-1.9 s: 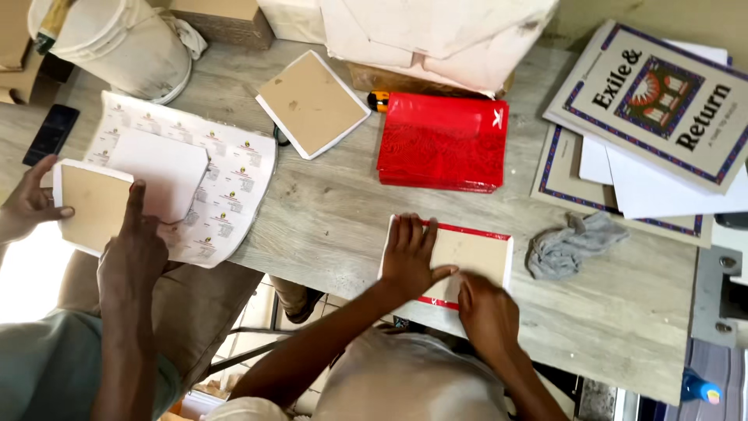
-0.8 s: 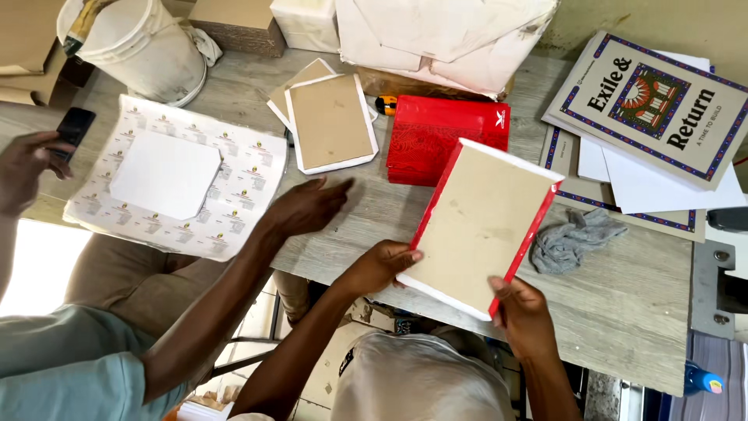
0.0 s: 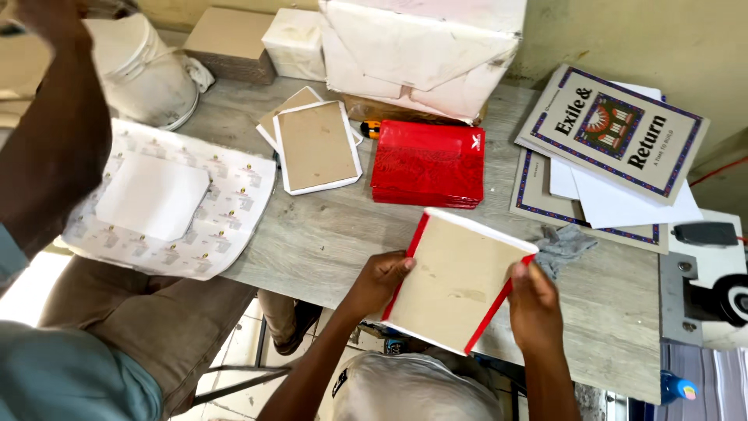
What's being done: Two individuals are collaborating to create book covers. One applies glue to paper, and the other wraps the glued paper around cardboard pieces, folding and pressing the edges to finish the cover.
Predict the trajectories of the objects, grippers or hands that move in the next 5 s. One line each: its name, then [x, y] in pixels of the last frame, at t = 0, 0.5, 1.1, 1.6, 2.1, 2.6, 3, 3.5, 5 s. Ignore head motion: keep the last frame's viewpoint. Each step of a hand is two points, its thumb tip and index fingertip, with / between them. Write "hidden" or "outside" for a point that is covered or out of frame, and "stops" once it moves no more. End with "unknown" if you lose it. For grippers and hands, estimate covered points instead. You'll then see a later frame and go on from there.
cardboard cover with red folded edges: [457, 282] [469, 299] [489, 316] [495, 317] [492, 316] [474, 311] [440, 277] [409, 292] [412, 279]
left hand: [412, 261]/[403, 277] [449, 242]/[439, 214] [462, 248]/[453, 251] [457, 255]/[452, 256] [451, 253]/[452, 262] [453, 250]/[452, 257] [400, 254]/[409, 269] [408, 255]/[406, 278] [375, 217]/[389, 226]
right hand: [512, 271]/[507, 285] [479, 260]/[463, 262] [473, 257]/[489, 278] [483, 260]/[467, 268] [474, 268]/[461, 275] [470, 269]/[459, 274] [492, 249]/[486, 245] [414, 249]/[418, 251] [463, 242]/[454, 239]

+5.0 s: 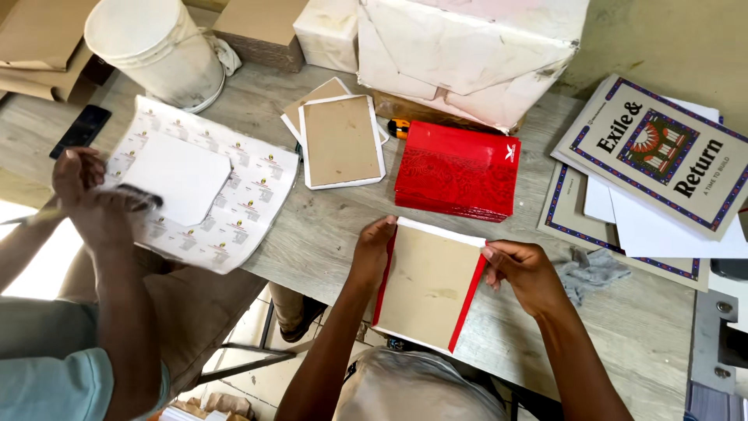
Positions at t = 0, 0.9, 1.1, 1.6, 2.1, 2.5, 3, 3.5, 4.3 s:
cardboard cover with red folded edges: [429, 284] [437, 292] stops
crumpled grey cloth: [590, 274] [590, 274] [590, 274] [590, 274] [590, 274] [500, 240] [470, 225] [471, 218] [549, 271]
left hand: [395, 216]/[409, 227] [407, 245]/[407, 234] [404, 258]/[410, 237] [421, 256]/[428, 243] [440, 264]/[445, 247] [436, 267]/[442, 249] [433, 266]/[417, 239] [434, 266]/[414, 245] [389, 323]/[375, 357]
right hand: [486, 251]/[476, 247] [475, 239]/[471, 233] [466, 259]/[467, 245] [439, 260]/[454, 248] [454, 264]/[458, 254] [496, 257]/[493, 253] [455, 250]/[454, 253] [444, 244]/[450, 246] [545, 278]/[548, 287]

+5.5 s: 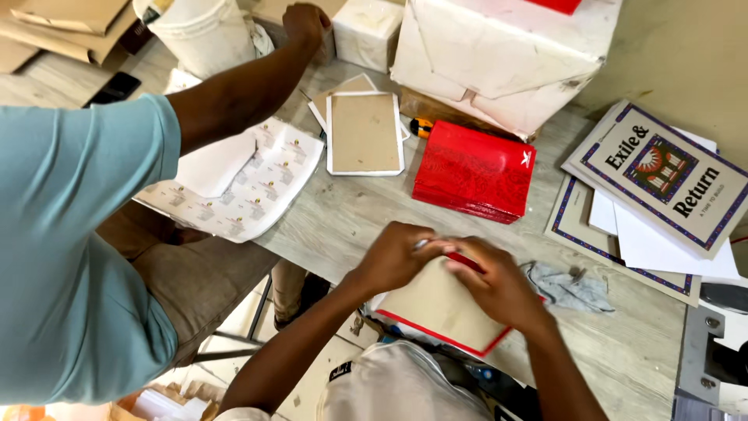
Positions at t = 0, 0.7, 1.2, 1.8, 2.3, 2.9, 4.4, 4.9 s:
cardboard cover with red folded edges: [450, 299] [484, 317] [493, 311] [484, 302] [449, 279] [447, 282] [432, 283] [429, 285]
left hand: [448, 244]/[435, 256] [463, 243]/[454, 247] [465, 247]/[461, 248] [444, 242]/[458, 233] [428, 256]/[433, 270] [439, 240]/[435, 264] [407, 220]/[416, 233] [412, 216]/[424, 221]
right hand: [456, 266]/[451, 243] [471, 247]/[463, 258] [473, 252]/[464, 260] [496, 253]/[484, 255] [498, 250]/[493, 225] [446, 239]/[457, 241] [488, 262]/[480, 255] [482, 255]/[474, 247]

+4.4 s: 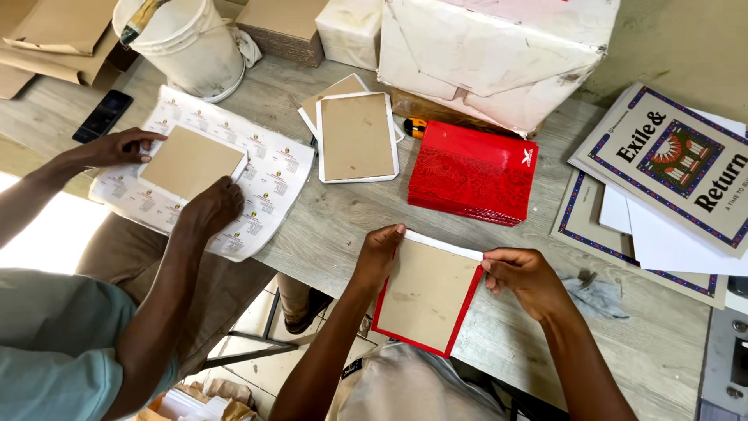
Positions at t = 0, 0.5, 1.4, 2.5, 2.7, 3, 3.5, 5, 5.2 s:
cardboard cover with red folded edges: [428, 292] [426, 292] [442, 299] [443, 291] [444, 289] [440, 287] [441, 284] [443, 303] [465, 253]
crumpled grey cloth: [593, 297] [593, 297] [593, 297] [566, 276] [494, 226] [504, 224] [495, 220] [541, 268] [541, 268]
left hand: [400, 227]/[410, 240] [407, 222]/[420, 227] [439, 269]/[427, 245] [452, 272]/[459, 253] [449, 270]/[454, 251] [441, 268]/[431, 239] [443, 267]/[429, 246] [374, 317]/[383, 347] [323, 215]/[341, 223]
right hand: [486, 269]/[478, 261] [482, 260]/[474, 251] [486, 264]/[482, 250] [517, 268]/[518, 264] [458, 246]/[458, 243] [468, 250]/[477, 253] [460, 247]/[469, 250] [464, 326]/[469, 349] [469, 295]/[469, 310]

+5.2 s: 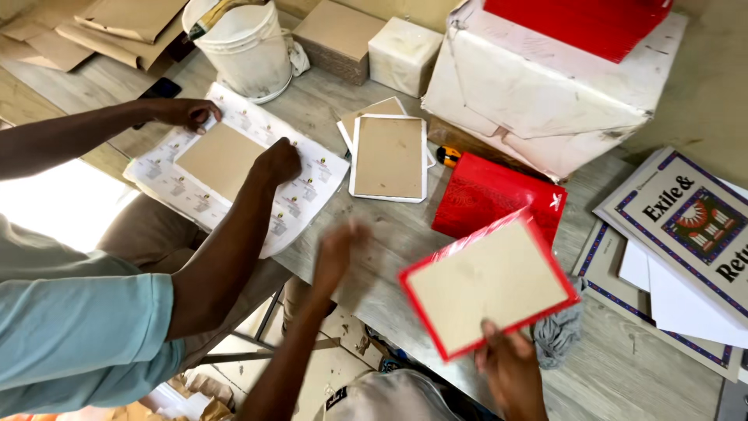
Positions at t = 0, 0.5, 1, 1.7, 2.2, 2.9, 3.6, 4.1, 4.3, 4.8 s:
cardboard cover with red folded edges: [487, 284] [485, 221] [502, 209] stops
crumpled grey cloth: [559, 329] [559, 329] [559, 329] [559, 329] [559, 329] [559, 329] [559, 329] [570, 309] [549, 276] [523, 273]
stained cardboard cover with white flaps: [372, 111] [372, 111] [381, 96] [410, 180] [461, 357] [463, 312] [462, 309] [466, 306] [462, 305] [471, 300]
left hand: [350, 227]/[366, 237] [339, 122]/[330, 122] [355, 108]/[352, 113] [333, 202]/[334, 196] [413, 318]/[427, 280] [435, 268]/[436, 259] [473, 298]/[482, 286] [474, 299]/[490, 283] [477, 300]/[486, 290] [459, 299]/[448, 265]
right hand: [485, 327]/[482, 341] [474, 262]/[466, 274] [477, 246]/[458, 249] [557, 319]/[551, 300] [504, 352]/[498, 344] [503, 308]/[503, 284] [484, 303]/[496, 282] [565, 359]/[562, 343] [530, 298]/[530, 297] [513, 303]/[513, 308]

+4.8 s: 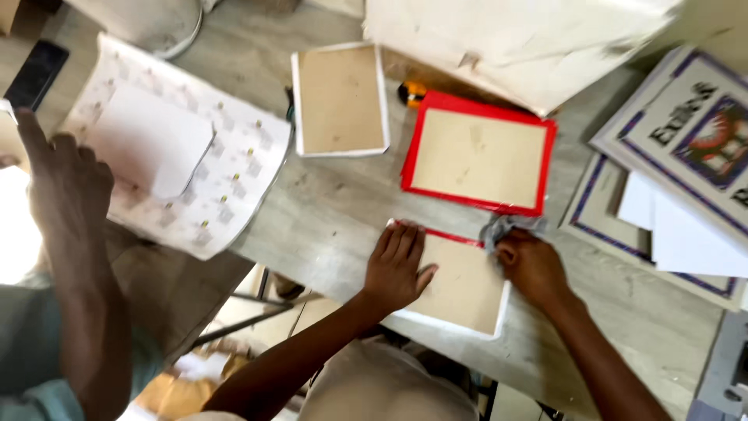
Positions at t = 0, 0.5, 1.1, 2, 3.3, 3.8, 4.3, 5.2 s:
crumpled grey cloth: [510, 232] [455, 221] [478, 223] [614, 290] [614, 290] [614, 290] [614, 290] [502, 237]
stained cardboard cover with white flaps: [449, 280] [450, 281] [447, 279] [443, 280] [449, 314] [452, 287] [451, 285] [453, 296]
left hand: [439, 271]/[423, 234] [438, 268]/[420, 232] [441, 266]/[412, 232] [452, 288]/[448, 230] [407, 275]/[421, 257] [409, 244]/[413, 231] [466, 271]/[475, 250] [484, 296]/[473, 259]
right hand: [501, 258]/[502, 262] [445, 243]/[451, 252] [473, 247]/[472, 250] [608, 334]/[632, 315] [499, 304]/[502, 290] [507, 269]/[504, 256] [494, 278]/[500, 255] [501, 260]/[498, 261]

